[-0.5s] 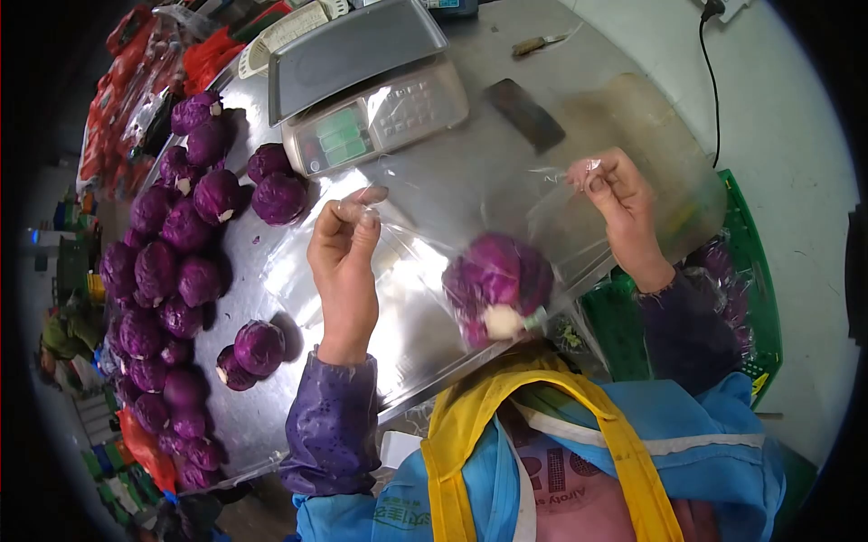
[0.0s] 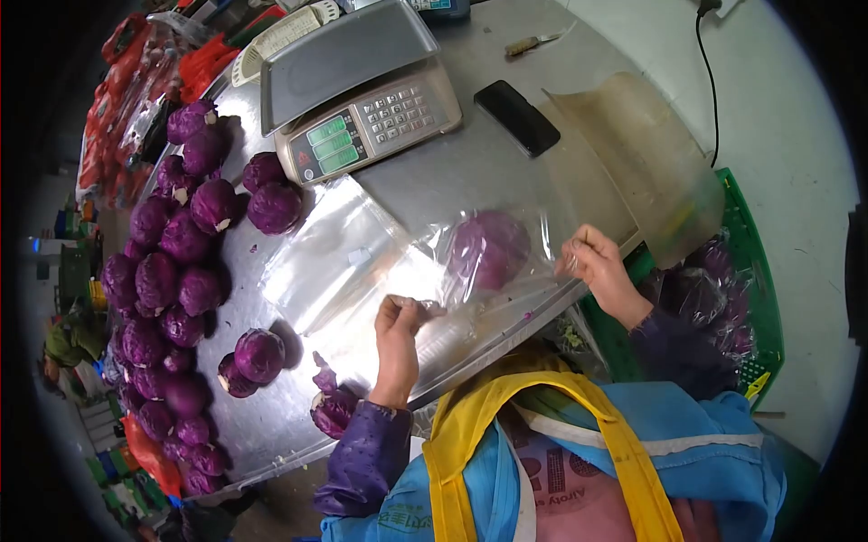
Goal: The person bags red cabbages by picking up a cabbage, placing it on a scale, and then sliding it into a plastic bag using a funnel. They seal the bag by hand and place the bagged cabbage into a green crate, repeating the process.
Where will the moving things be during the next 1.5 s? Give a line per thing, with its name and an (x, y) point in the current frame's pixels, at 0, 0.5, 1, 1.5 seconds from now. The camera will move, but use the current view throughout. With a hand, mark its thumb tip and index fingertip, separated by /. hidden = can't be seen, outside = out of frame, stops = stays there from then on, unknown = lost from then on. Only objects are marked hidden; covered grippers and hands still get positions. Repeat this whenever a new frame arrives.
red cabbage in clear plastic bag: (488, 251) (493, 277) (501, 260) (664, 358)
left hand: (411, 299)/(414, 305) (435, 326)/(432, 324) (492, 260)/(479, 227) (655, 304)/(641, 319)
right hand: (572, 243)/(574, 252) (533, 248)/(545, 259) (530, 251)/(520, 225) (699, 372)/(692, 343)

